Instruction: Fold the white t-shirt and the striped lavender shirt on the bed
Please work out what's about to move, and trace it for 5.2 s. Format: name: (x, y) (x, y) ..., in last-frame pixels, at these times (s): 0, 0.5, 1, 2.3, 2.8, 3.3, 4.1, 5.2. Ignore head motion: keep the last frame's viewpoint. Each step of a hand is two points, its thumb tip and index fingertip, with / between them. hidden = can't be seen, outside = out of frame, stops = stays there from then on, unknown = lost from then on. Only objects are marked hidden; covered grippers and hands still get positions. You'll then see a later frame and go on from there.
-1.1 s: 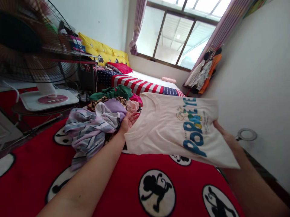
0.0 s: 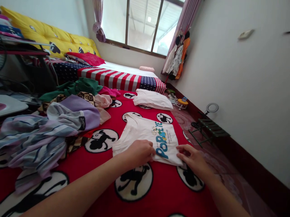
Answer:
white Popeye t-shirt: (147, 137) (149, 138) (148, 138) (151, 141) (153, 106) (155, 86) (155, 97) (155, 97)
striped lavender shirt: (45, 133) (45, 133) (45, 133) (45, 133) (45, 133) (45, 133) (45, 133) (110, 136)
left hand: (152, 158)/(154, 158) (150, 160)/(151, 163) (150, 160)/(151, 164) (145, 135)/(144, 124) (128, 127)/(128, 119) (127, 127)/(129, 121) (128, 128)/(129, 122) (153, 133)/(159, 120)
right hand: (178, 153)/(176, 150) (181, 148)/(180, 151) (179, 160)/(179, 158) (170, 136)/(170, 132) unknown

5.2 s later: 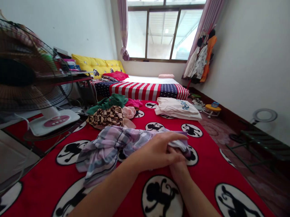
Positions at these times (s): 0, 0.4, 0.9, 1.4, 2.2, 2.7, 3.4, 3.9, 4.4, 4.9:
striped lavender shirt: (136, 146) (153, 150) (131, 152) (139, 141) (153, 146) (146, 153) (142, 151) (139, 147) (186, 170) (154, 142)
left hand: (183, 152)/(188, 137) (152, 135)/(152, 127) (172, 148)/(169, 149) (119, 113)/(114, 108) (141, 128)/(140, 129) (129, 117)/(127, 112) (140, 119)/(141, 121) (121, 102)/(122, 107) (158, 164)/(155, 162) (139, 100)/(136, 99)

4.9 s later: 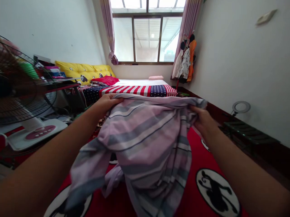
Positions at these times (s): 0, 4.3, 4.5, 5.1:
striped lavender shirt: (145, 142) (160, 153) (157, 158) (153, 161)
left hand: (123, 103)/(121, 102) (154, 170)/(155, 164) (130, 135)/(131, 133) unknown

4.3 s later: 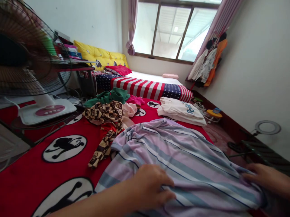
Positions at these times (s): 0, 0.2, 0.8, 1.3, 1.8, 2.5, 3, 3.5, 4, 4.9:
striped lavender shirt: (177, 166) (171, 171) (164, 171) (163, 186) (165, 172) (163, 178) (166, 183) (165, 186) (167, 180) (161, 156)
left hand: (171, 190)/(171, 180) (143, 136)/(144, 133) unknown

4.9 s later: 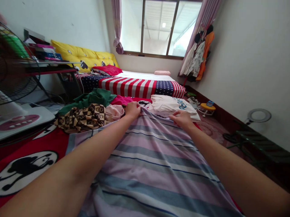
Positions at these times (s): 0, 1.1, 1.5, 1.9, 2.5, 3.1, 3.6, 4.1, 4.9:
striped lavender shirt: (152, 163) (154, 162) (158, 165) (162, 165) (156, 172) (156, 172) (156, 172) (157, 181) (161, 182)
left hand: (139, 108)/(140, 108) (156, 130)/(155, 122) (157, 132)/(155, 123) (157, 133)/(156, 123) (157, 133)/(155, 123) (157, 132)/(155, 123) (112, 133)/(111, 125) (83, 138)/(85, 138) (104, 150)/(111, 135)
right hand: (171, 117)/(171, 117) (174, 122)/(171, 119) (193, 136)/(194, 136) (202, 131)/(203, 133) (184, 138)/(186, 129) (163, 150)/(168, 137) unknown

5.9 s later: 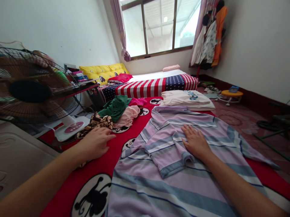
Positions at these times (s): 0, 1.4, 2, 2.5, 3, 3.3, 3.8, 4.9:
striped lavender shirt: (179, 164) (172, 158) (175, 157) (177, 163) (177, 163) (177, 163) (181, 171) (168, 167)

